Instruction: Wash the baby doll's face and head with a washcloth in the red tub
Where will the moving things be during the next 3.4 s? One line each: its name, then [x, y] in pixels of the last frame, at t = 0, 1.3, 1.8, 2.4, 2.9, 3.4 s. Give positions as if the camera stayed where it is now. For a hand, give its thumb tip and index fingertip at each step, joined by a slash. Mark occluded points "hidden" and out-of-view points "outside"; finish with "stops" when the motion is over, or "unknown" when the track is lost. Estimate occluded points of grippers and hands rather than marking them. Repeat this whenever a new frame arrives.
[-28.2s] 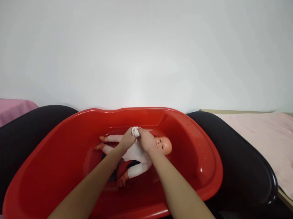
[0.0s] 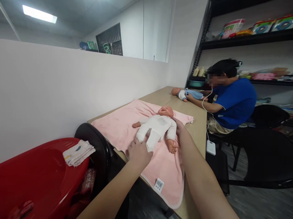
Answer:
light pink towel: [144, 137] [139, 130] [141, 130] [141, 131] [145, 134] [145, 134]
left hand: [151, 152]/[145, 140] [182, 197]/[184, 189] [183, 203]/[186, 195] [169, 188]/[172, 179] [149, 155]/[150, 144] [149, 158]/[143, 150]

